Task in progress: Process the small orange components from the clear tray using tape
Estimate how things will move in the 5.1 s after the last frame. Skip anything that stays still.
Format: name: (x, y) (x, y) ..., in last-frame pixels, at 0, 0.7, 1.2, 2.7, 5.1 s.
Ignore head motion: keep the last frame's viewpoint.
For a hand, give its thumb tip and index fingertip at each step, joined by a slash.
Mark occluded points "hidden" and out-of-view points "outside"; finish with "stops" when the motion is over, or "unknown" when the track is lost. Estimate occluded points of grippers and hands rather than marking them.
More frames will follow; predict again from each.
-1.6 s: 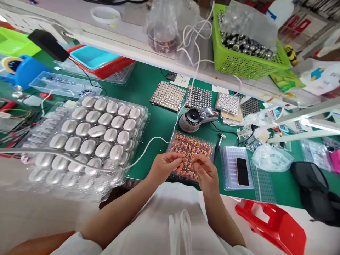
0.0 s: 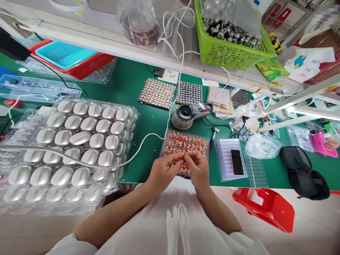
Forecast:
small orange component: (184, 156) (186, 155) (186, 159) (177, 165) hidden
left hand: (183, 161)/(184, 155) (183, 159)/(180, 155) (185, 160)/(182, 159) (178, 164)/(180, 166) (182, 143)/(183, 143)
right hand: (186, 156)/(186, 156) (192, 154)/(189, 150) (189, 160)/(189, 160) (176, 166)/(175, 159) (195, 137)/(190, 140)

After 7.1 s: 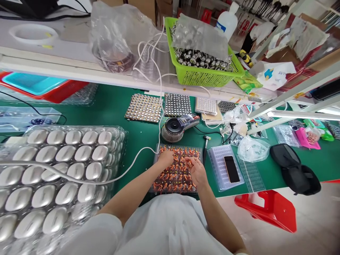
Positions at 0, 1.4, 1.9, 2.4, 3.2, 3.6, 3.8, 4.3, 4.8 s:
small orange component: (185, 161) hidden (165, 170) (155, 164) (159, 165) (172, 173) stops
right hand: (192, 159)/(191, 160) (194, 178)/(194, 176) (174, 129)/(172, 128) (155, 126)/(157, 124) (178, 163)/(176, 159) (174, 179)/(176, 180) (172, 175)/(174, 176) (172, 172)/(174, 174) (171, 172)/(174, 175)

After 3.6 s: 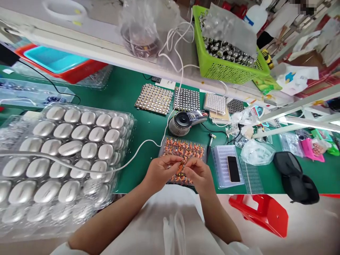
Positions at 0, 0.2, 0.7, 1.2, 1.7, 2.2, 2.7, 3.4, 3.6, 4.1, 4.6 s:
small orange component: (183, 164) (182, 164) (181, 163) (182, 162) (181, 162) (182, 162) (179, 164) (180, 163) (179, 165) (175, 192) (173, 161)
left hand: (181, 164)/(182, 161) (179, 165)/(181, 161) (179, 165)/(181, 161) (179, 166)/(182, 162) (179, 166)/(183, 160) (180, 166)/(179, 162) (177, 167)/(175, 162) (178, 168)/(180, 165) (177, 167)/(177, 167) (179, 190)/(176, 191) (174, 161)/(173, 165)
right hand: (185, 169)/(187, 170) (184, 165)/(185, 167) (183, 162)/(185, 165) (183, 162)/(185, 165) (183, 160)/(184, 162) (186, 161)/(183, 156) (181, 166)/(181, 164) (183, 163)/(183, 163) (181, 166)/(181, 165) (177, 192)/(177, 173) (181, 156)/(182, 154)

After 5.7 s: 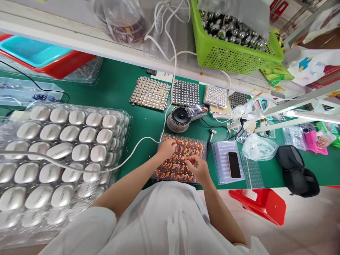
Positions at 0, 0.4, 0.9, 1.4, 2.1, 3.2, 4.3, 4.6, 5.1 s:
small orange component: (189, 161) (183, 163) (171, 160) (164, 156) (163, 150) (180, 167) stops
left hand: (177, 145)/(177, 145) (182, 162)/(182, 161) (171, 161)/(173, 159) (165, 156)/(165, 158) (162, 150)/(164, 149) (177, 168)/(181, 164) stops
right hand: (188, 161)/(187, 162) (187, 169)/(183, 168) (183, 158)/(181, 156) (170, 110)/(168, 110) (173, 125)/(175, 128) (182, 167)/(183, 168) stops

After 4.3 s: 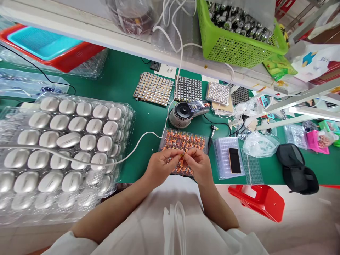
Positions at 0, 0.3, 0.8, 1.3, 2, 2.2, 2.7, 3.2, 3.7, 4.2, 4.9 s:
small orange component: (183, 155) (184, 156) (183, 155) (184, 152) (182, 154) (184, 155) (183, 158) (178, 156) (176, 159) (175, 156) (174, 159)
left hand: (180, 156)/(183, 153) (180, 157)/(183, 153) (180, 157)/(183, 154) (180, 160)/(183, 152) (182, 162)/(181, 149) (182, 162)/(180, 148) (179, 165)/(183, 161) (177, 159)/(178, 158) (175, 162)/(176, 161) (172, 158)/(173, 158) (170, 157)/(169, 158)
right hand: (185, 156)/(187, 158) (185, 156)/(187, 158) (185, 155)/(187, 157) (184, 154)/(186, 156) (185, 158)/(183, 156) (187, 159)/(185, 157) (186, 156)/(186, 156) (182, 159)/(181, 157) (179, 164)/(176, 161) (180, 161)/(175, 158) (181, 167)/(178, 160)

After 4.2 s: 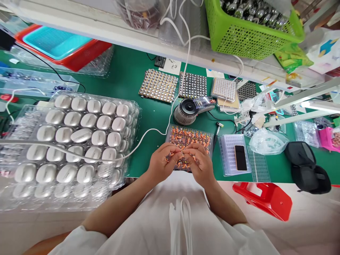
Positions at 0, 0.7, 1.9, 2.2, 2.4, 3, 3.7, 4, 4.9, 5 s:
small orange component: (182, 151) (181, 154) (185, 138) (186, 138) hidden hidden hidden hidden hidden hidden
small orange component: hidden hidden hidden hidden hidden (188, 139) (187, 152) (184, 151) (174, 142) (172, 141)
left hand: (179, 152)/(180, 153) (177, 152)/(176, 153) (185, 136)/(185, 139) (185, 137)/(185, 139) (184, 135)/(185, 137) (170, 146)/(171, 147) (186, 151)/(188, 148) (183, 149)/(184, 148) (175, 142)/(174, 143) (174, 141)/(174, 143)
right hand: (187, 156)/(182, 152) (188, 161)/(185, 155) (188, 141)/(190, 141) (190, 140)/(190, 142) (194, 141)/(193, 143) (190, 139)/(190, 140) (187, 154)/(188, 157) (184, 154)/(184, 157) unknown

